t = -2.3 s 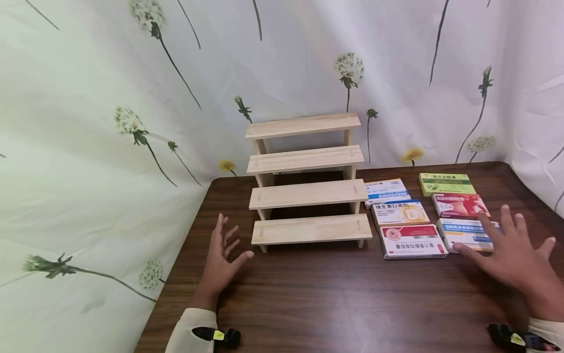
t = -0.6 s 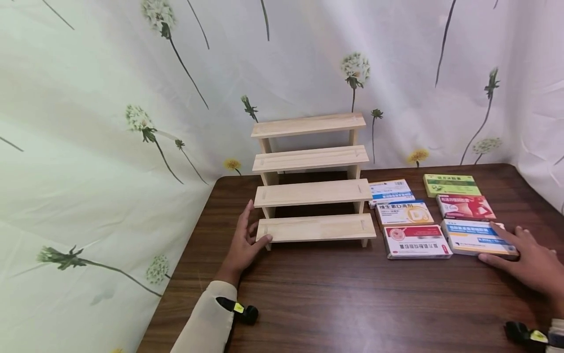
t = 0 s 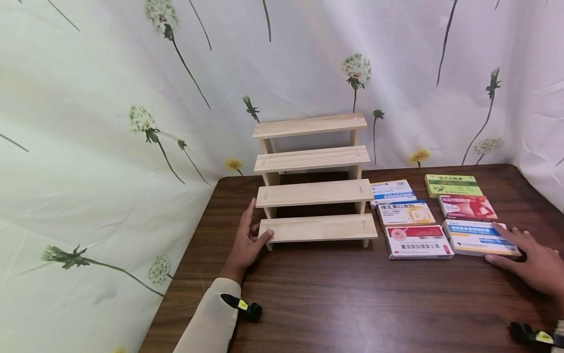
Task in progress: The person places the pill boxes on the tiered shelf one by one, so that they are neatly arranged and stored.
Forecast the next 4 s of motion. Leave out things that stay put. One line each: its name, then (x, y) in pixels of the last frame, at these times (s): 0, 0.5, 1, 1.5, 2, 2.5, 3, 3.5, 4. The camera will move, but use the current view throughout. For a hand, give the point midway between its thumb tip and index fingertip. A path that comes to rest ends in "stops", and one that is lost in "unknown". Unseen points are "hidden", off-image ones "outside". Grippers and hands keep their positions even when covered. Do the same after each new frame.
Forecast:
blue and white pill box with yellow stripe: (480, 237) (479, 237) (481, 238) (486, 239) (490, 236) (496, 224) (486, 205) (469, 183) (449, 150)
right hand: (478, 234) (479, 235) (483, 239) (487, 235) (496, 231) (500, 220) (491, 203) (474, 184) (449, 151)

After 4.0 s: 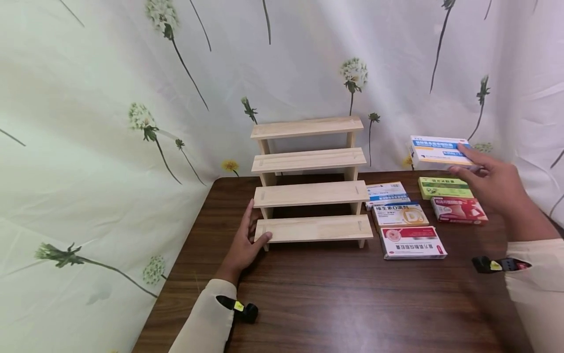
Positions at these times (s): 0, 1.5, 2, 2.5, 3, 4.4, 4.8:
blue and white pill box with yellow stripe: (442, 153) (335, 122) (307, 121) (290, 123) (284, 123) stops
right hand: (443, 153) (334, 123) (304, 122) (285, 123) (280, 122) (278, 122) (285, 120)

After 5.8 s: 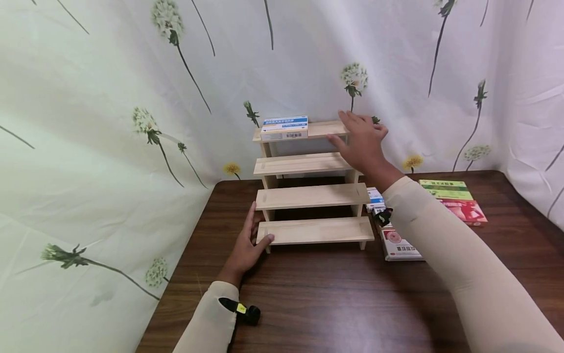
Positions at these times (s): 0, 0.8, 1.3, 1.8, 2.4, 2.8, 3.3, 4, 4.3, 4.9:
right hand: (321, 124) (353, 141) (376, 155) (403, 165) (428, 173) (447, 182) (461, 190) (461, 203) (459, 206) (457, 209)

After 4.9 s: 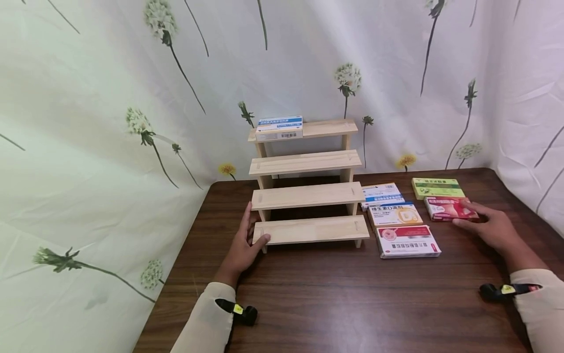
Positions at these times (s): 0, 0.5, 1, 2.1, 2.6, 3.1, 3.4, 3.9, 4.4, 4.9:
red pill box: (451, 208) (452, 208) (452, 208) (455, 208) (457, 203) (459, 194) (459, 189) (451, 171) (435, 161) (416, 147)
right hand: (450, 207) (450, 210) (450, 212) (455, 209) (457, 202) (458, 196) (459, 187) (452, 171) (430, 157) (412, 145)

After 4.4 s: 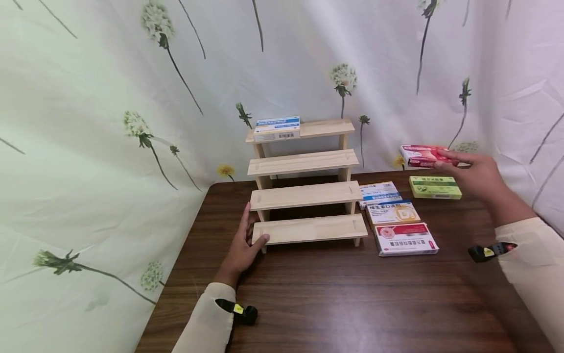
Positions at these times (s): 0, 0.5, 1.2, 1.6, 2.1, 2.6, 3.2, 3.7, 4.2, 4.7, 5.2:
red pill box: (426, 156) (407, 144) (379, 129) (363, 127) (348, 124) (330, 124) (326, 124) stops
right hand: (426, 156) (409, 143) (379, 127) (363, 125) (347, 124) (328, 125) (322, 123) (320, 123) (321, 122) (325, 119) (327, 120)

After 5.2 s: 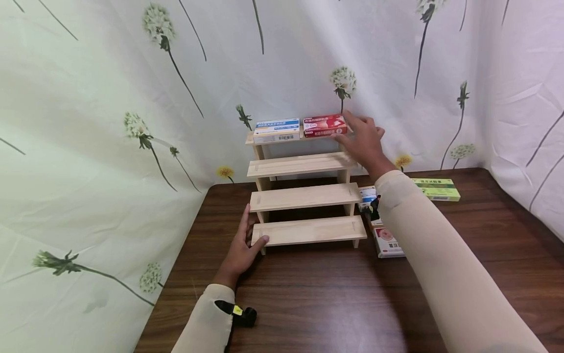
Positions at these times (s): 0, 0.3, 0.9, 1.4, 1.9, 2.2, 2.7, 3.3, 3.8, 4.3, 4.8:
right hand: (326, 122) (332, 124) (347, 126) (358, 137) (377, 148) (389, 154) (410, 162) (425, 172) (430, 180) (433, 185) (434, 188)

